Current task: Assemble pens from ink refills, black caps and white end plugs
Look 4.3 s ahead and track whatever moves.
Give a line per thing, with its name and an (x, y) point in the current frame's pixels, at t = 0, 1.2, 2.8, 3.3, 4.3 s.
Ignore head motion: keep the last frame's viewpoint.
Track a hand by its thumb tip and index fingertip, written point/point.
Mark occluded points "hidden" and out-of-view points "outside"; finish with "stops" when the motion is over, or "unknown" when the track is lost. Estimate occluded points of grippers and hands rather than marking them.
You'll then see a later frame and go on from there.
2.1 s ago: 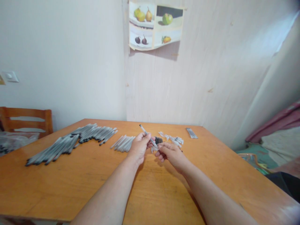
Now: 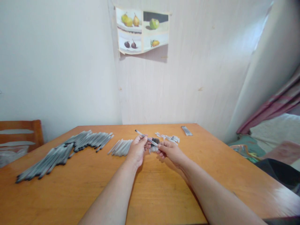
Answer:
assembled pen with black cap: (147, 138) (149, 140) (194, 132) (190, 131) (190, 130)
left hand: (148, 137)/(147, 138) (145, 138)/(144, 136) (152, 144)/(152, 145) stops
right hand: (157, 146)/(159, 149) (161, 148)/(161, 149) (199, 136)/(198, 138) (195, 135)/(196, 138) (196, 136)/(193, 134)

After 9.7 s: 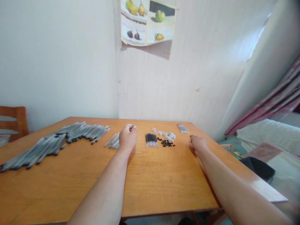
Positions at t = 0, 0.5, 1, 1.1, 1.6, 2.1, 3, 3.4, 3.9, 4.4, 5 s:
translucent pen barrel: hidden hidden hidden hidden hidden hidden (134, 141) (133, 140) (139, 140) (156, 134) (162, 134)
left hand: (135, 127)/(136, 128) (125, 125)/(125, 125) (124, 128)/(124, 129) (125, 131)/(125, 132) (131, 142)/(128, 144) (130, 143)/(128, 146) (132, 144)/(129, 146) (131, 144)/(129, 145) (137, 143)/(134, 145) (155, 140)/(153, 144) (160, 141)/(159, 145)
right hand: (191, 139)/(189, 137) (176, 128)/(177, 132) (161, 139)/(163, 146) (159, 140)/(162, 147) (157, 142)/(160, 150) (157, 141)/(160, 149) (157, 141)/(160, 149) (157, 141)/(160, 149) (157, 141)/(160, 149) (156, 136)/(156, 143) (159, 132)/(160, 138)

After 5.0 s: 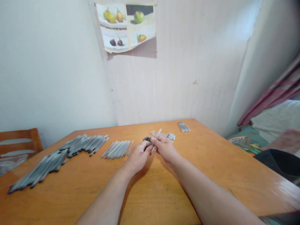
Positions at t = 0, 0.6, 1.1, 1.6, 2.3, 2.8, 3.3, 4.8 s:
translucent pen barrel: (155, 139) (156, 141) (152, 141) (148, 139) (138, 139) (139, 142) (140, 143) (130, 141)
left hand: (153, 146)/(154, 150) (152, 146)/(154, 150) (148, 142)/(153, 148) (140, 137)/(146, 138) (141, 138)/(141, 139) (132, 134)/(134, 136) (132, 134)/(134, 136) (130, 134)/(131, 142)
right hand: (151, 138)/(154, 143) (162, 128)/(160, 134) (151, 137)/(152, 142) (158, 133)/(160, 138) (147, 143)/(148, 149) (146, 145)/(148, 149) (145, 146)/(148, 149) (153, 141)/(156, 146)

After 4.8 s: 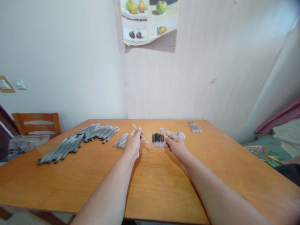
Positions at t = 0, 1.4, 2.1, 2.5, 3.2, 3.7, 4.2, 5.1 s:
translucent pen barrel: (141, 134) (144, 139) (145, 139) (145, 139) (145, 139) (144, 138) (145, 138) (141, 135)
black ink refill: hidden hidden hidden hidden hidden (165, 140) (155, 134) (152, 132)
left hand: (142, 127)/(142, 134) (147, 132)/(147, 138) (147, 132)/(147, 138) (147, 132)/(148, 138) (147, 132)/(147, 138) (147, 132)/(147, 138) (148, 131)/(148, 137) (144, 129)/(144, 130)
right hand: (164, 136)/(166, 142) (168, 147)/(169, 148) (169, 147)/(170, 148) (161, 144)/(164, 146) (164, 145)/(165, 146) (165, 143)/(167, 146) (162, 139)/(162, 145) (159, 137)/(159, 140)

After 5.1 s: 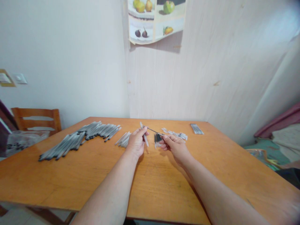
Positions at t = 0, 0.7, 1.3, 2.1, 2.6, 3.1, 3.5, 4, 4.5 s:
translucent pen barrel: (144, 134) (150, 133) (150, 136) (153, 137) (160, 143) stops
black ink refill: (156, 132) (168, 126) (171, 129) (170, 132) (169, 137) (164, 142) hidden hidden hidden
left hand: (148, 128)/(147, 130) (155, 133)/(155, 132) (155, 137)/(157, 134) (155, 140)/(159, 139) (165, 146)/(166, 148) (165, 145)/(167, 146) stops
right hand: (164, 137)/(162, 140) (181, 129)/(180, 130) (185, 128)/(184, 132) (183, 128)/(183, 132) (180, 129)/(181, 127) (171, 133)/(173, 135) (169, 136)/(169, 140) (170, 137)/(168, 138) (170, 137)/(168, 137)

